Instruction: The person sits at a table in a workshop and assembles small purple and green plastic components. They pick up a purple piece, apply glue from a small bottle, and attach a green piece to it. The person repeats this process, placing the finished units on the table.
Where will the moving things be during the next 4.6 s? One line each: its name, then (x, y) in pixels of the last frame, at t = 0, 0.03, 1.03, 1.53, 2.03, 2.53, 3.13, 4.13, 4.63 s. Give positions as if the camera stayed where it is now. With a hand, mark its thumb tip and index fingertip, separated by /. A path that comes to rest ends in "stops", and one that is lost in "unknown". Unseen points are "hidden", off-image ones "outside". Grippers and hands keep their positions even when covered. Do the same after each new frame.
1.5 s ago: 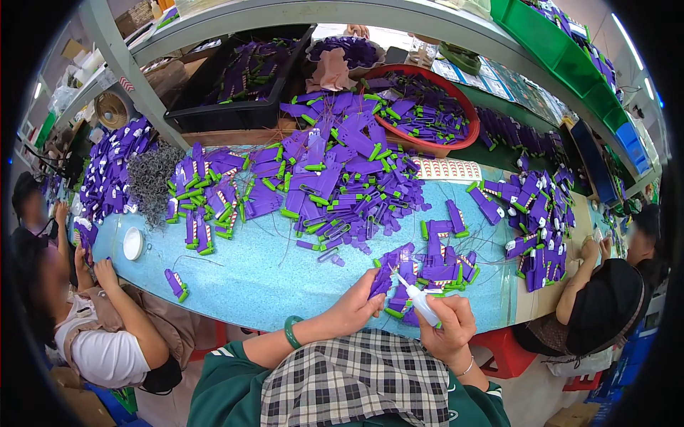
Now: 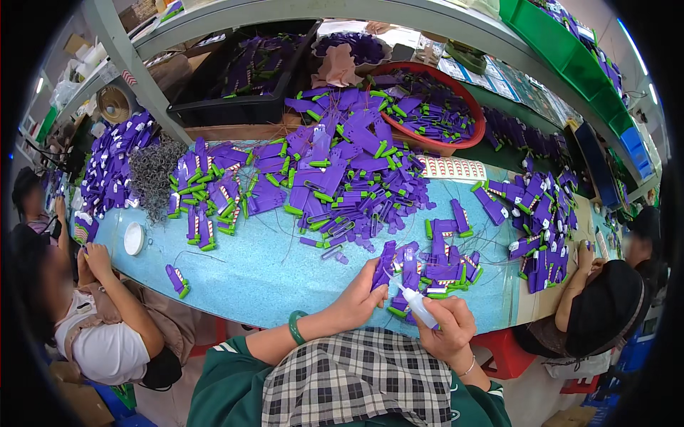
small white glue bottle: (419, 307) (419, 308) (416, 309) (416, 311) (412, 311) (424, 310) (455, 318) (476, 319) (467, 317)
bunch of purple and green plastic pieces: (383, 268) (383, 268) (370, 265) (370, 261) (375, 263) (200, 164) hidden hidden hidden
bunch of purple and green plastic pieces: hidden hidden hidden hidden hidden hidden hidden (421, 295) (402, 295)
left hand: (387, 286)/(387, 263) (387, 286)/(387, 262) (378, 280)/(382, 250) (377, 278)/(376, 253) (376, 280)/(368, 249) (210, 175)/(201, 164) (409, 294)/(412, 270) (415, 302)/(421, 290) (396, 327)/(396, 316)
right hand: (416, 313)/(425, 301) (416, 313)/(424, 301) (412, 315)/(420, 302) (412, 316)/(422, 304) (409, 315)/(416, 303) (419, 313)/(431, 302) (445, 318)/(464, 311) (462, 318)/(485, 313) (455, 317)/(475, 311)

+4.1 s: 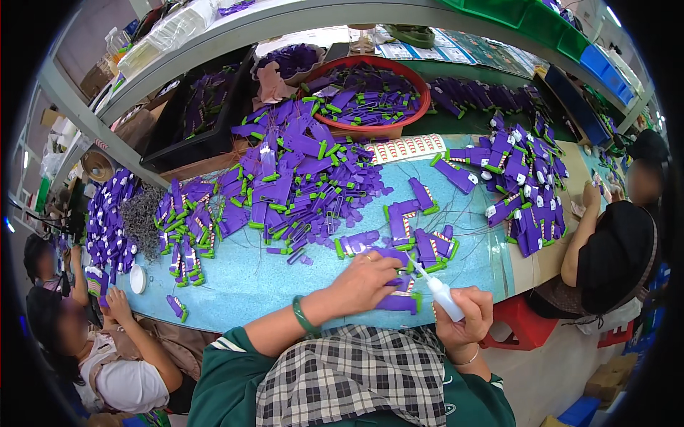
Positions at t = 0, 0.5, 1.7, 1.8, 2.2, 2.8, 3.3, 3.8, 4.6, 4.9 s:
small white glue bottle: (446, 299) (436, 297) (412, 299) (409, 300) (411, 299) (397, 304) (376, 300) (376, 293) (373, 296) (372, 296)
bunch of purple and green plastic pieces: (395, 282) (374, 285) (291, 272) (298, 270) (286, 286) (307, 284) (326, 280) (334, 281) (341, 276) (339, 279)
left hand: (391, 291)/(395, 277) (374, 318)/(372, 307) (294, 292)/(287, 281) (297, 287)/(288, 276) (293, 297)/(289, 287) (302, 297)/(297, 280) (334, 289)/(337, 271) (341, 292)/(345, 271) (348, 290)/(343, 268) (346, 293)/(344, 269)
right hand: (433, 300)/(452, 291) (425, 300)/(441, 290) (403, 302)/(413, 291) (402, 303)/(410, 292) (403, 301)/(412, 291) (393, 308)/(398, 298) (379, 301)/(374, 292) (379, 296)/(374, 282) (377, 299)/(370, 286) (378, 299)/(370, 287)

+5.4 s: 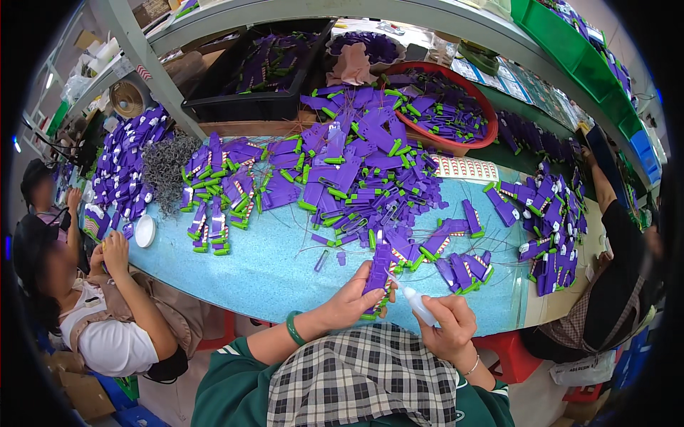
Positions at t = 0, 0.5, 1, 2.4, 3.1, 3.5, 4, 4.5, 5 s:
small white glue bottle: (420, 306) (423, 311) (418, 309) (411, 313) (422, 310) (433, 314) (435, 312) (439, 314) (453, 319)
bunch of purple and green plastic pieces: (377, 276) (379, 271) (381, 272) (375, 264) (199, 158) hidden hidden hidden hidden
bunch of purple and green plastic pieces: hidden hidden hidden hidden (398, 254) (405, 250) (389, 269) (392, 280) (381, 284)
left hand: (384, 291)/(390, 269) (386, 285)/(384, 261) (386, 289)/(385, 262) (379, 280)/(377, 254) (198, 165)/(183, 148) (404, 255)/(403, 244) (386, 272)/(382, 260) (390, 295)/(393, 281) (369, 289)/(366, 279)
right hand: (422, 309)/(424, 297) (422, 312)/(428, 301) (416, 313)/(422, 302) (418, 318)/(414, 304) (417, 314)/(428, 303) (424, 317)/(437, 306) (429, 312)/(442, 302) (430, 313)/(446, 305) (442, 318)/(460, 312)

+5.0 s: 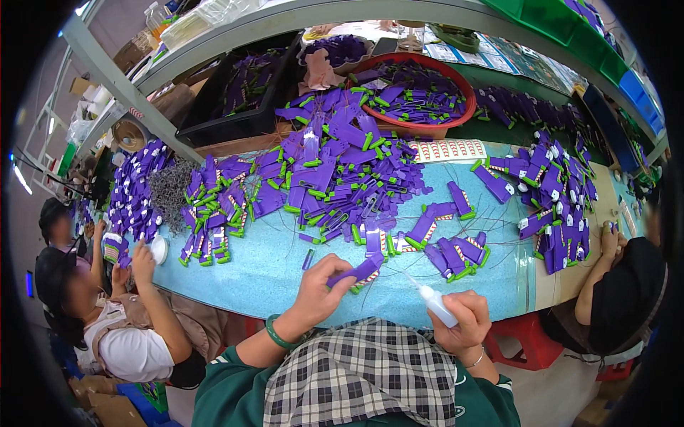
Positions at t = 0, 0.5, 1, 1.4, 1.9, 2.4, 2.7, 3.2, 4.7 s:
small white glue bottle: (438, 305) (433, 307) (437, 307) (424, 305) (412, 303) (414, 294) stops
bunch of purple and green plastic pieces: (358, 274) (372, 286) (383, 268) (358, 259) (356, 272) (358, 271) (363, 276) (363, 276) (353, 265)
left hand: (356, 282)/(351, 272) (365, 301)/(365, 286) (382, 278)/(384, 265) (356, 278)/(350, 264) (356, 289)/(351, 267) (368, 279)/(373, 262) (374, 287)/(382, 271) (374, 286)/(379, 276) (364, 275)/(366, 251)
right hand: (429, 306)/(442, 297) (424, 308)/(438, 299) (430, 308)/(442, 298) (419, 306)/(428, 297) (410, 303)/(414, 294) (410, 297)/(416, 284) stops

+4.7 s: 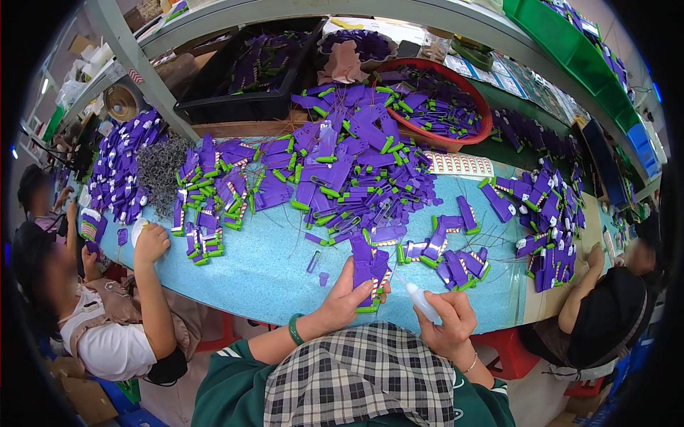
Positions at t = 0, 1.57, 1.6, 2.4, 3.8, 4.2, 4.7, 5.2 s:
small white glue bottle: (423, 303) (420, 307) (420, 307) (417, 310) (410, 310) (463, 238) (376, 64) (374, 93)
bunch of purple and green plastic pieces: (370, 273) (373, 271) (373, 271) (372, 273) (378, 265) (266, 175) (264, 174) (280, 171)
pink cloth rag: (343, 64) (343, 64) (343, 64) (343, 64) (343, 64) (343, 64) (343, 65) (334, 76)
left hand: (373, 282)/(375, 257) (375, 287)/(374, 265) (375, 287)/(374, 264) (374, 281)/(381, 257) (376, 280)/(377, 254) (271, 178)/(268, 159) (269, 174)/(265, 160) (289, 176)/(286, 157)
right hand: (418, 306)/(427, 294) (416, 311)/(423, 298) (416, 311)/(423, 298) (412, 311)/(422, 299) (408, 314)/(414, 301) (455, 247)/(462, 217) (359, 73)/(357, 64) (347, 100)/(350, 94)

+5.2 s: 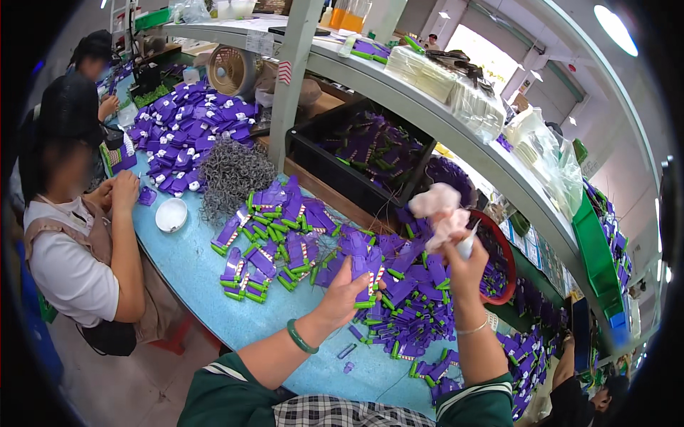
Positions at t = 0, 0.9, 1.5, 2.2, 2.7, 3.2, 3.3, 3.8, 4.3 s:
small white glue bottle: (466, 247) (479, 223) (494, 361) (480, 424) outside outside outside (452, 425) (448, 417)
bunch of purple and green plastic pieces: (361, 265) (389, 288) (336, 231) hidden hidden hidden hidden hidden hidden
pink cloth rag: (440, 211) (451, 194) (442, 200) stops
purple plastic piece with green end: (409, 350) (409, 350) (409, 350) (412, 347) (448, 322) hidden hidden hidden hidden
left hand: (370, 274)/(371, 255) (392, 299)/(398, 278) (337, 242)/(336, 228) (391, 348)/(398, 342) (439, 316)/(439, 317) (424, 381)/(433, 372) (420, 383)/(427, 375) (405, 374)/(417, 360) (399, 381)/(401, 371)
right hand: (445, 240)/(449, 237) (465, 217)/(471, 211) (484, 359)/(493, 342) (471, 421)/(486, 404) outside/(474, 416) outside/(463, 418) outside/(463, 416) outside/(453, 408) (434, 420)/(461, 398)

